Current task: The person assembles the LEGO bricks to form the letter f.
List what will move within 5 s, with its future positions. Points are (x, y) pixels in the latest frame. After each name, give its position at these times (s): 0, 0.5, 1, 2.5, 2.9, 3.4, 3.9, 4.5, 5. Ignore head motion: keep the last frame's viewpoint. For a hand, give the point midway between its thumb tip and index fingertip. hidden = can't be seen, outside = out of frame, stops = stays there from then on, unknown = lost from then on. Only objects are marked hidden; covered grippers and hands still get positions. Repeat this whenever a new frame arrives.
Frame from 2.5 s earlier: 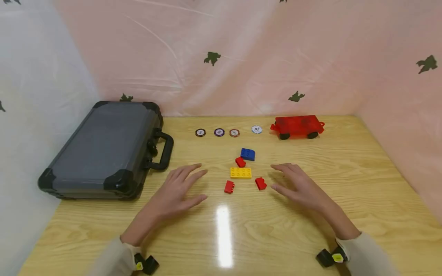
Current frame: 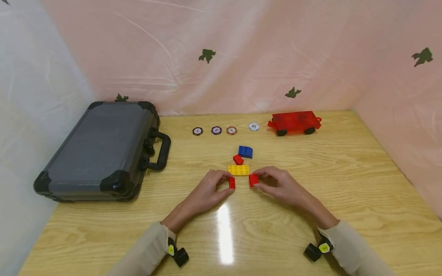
small red LEGO brick: (254, 181) (246, 181) (237, 180) (233, 180) stops
right hand: (255, 181) (247, 182) (238, 183) (232, 182) (231, 183) (230, 183) (231, 183) (233, 180) (243, 172)

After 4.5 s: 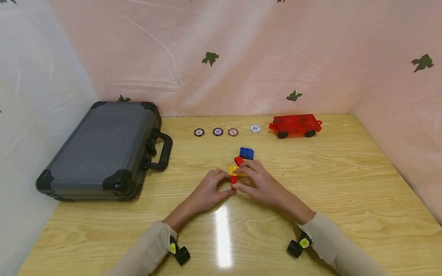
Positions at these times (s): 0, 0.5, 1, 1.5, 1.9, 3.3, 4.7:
right hand: (235, 181) (245, 173) (245, 174) (245, 174) (246, 171) (243, 181) (242, 182)

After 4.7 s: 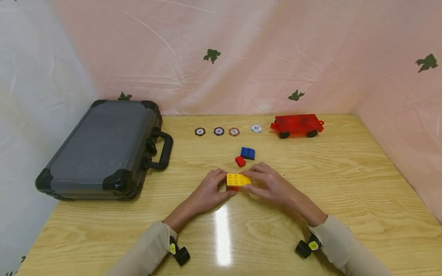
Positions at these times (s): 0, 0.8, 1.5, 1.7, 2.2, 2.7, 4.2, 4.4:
right hand: (243, 182) (243, 182) (246, 170) (246, 165) (244, 161) (242, 162) (244, 164) (246, 163)

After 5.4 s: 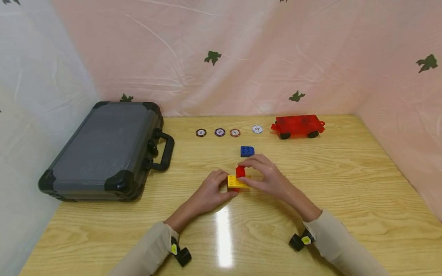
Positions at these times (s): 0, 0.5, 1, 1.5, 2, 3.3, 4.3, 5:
right hand: (241, 174) (239, 179) (238, 179) (238, 179) (237, 179) (237, 180) (248, 159) (248, 152)

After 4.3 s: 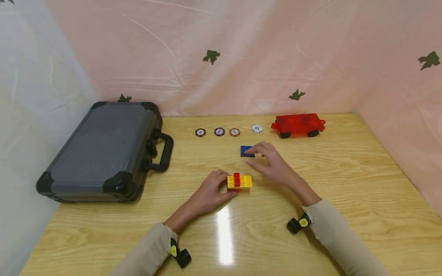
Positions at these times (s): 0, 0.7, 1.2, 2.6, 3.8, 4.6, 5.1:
flat yellow LEGO plate: (241, 182) (241, 182) (241, 181) (241, 182) (232, 183) stops
curved blue LEGO brick: (247, 151) (247, 151) (247, 151) (247, 161) (243, 175) stops
right hand: (247, 158) (248, 152) (248, 151) (249, 162) (245, 177) stops

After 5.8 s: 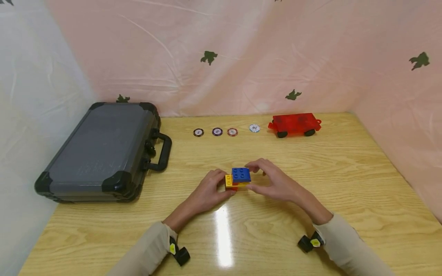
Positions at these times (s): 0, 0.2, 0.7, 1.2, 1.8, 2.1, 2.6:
small red LEGO brick: (234, 189) (234, 189) (234, 189) (234, 189) (233, 186) (233, 181) (232, 177)
small red LEGO brick: hidden hidden hidden hidden (233, 180) (233, 175) (231, 170)
small red LEGO brick: (235, 183) (235, 183) (235, 184) (236, 183) (233, 170) (232, 163) (231, 159)
flat yellow LEGO plate: (230, 182) (230, 182) (230, 181) (230, 181) (237, 173) (235, 168) (234, 164)
curved blue LEGO brick: (241, 175) (241, 175) (241, 174) (241, 174) (239, 161) (238, 156) (236, 154)
left hand: (234, 187) (234, 187) (233, 183) (226, 181) (226, 173) (226, 168) (226, 164)
right hand: (247, 177) (249, 179) (248, 182) (248, 181) (246, 173) (244, 167) (242, 164)

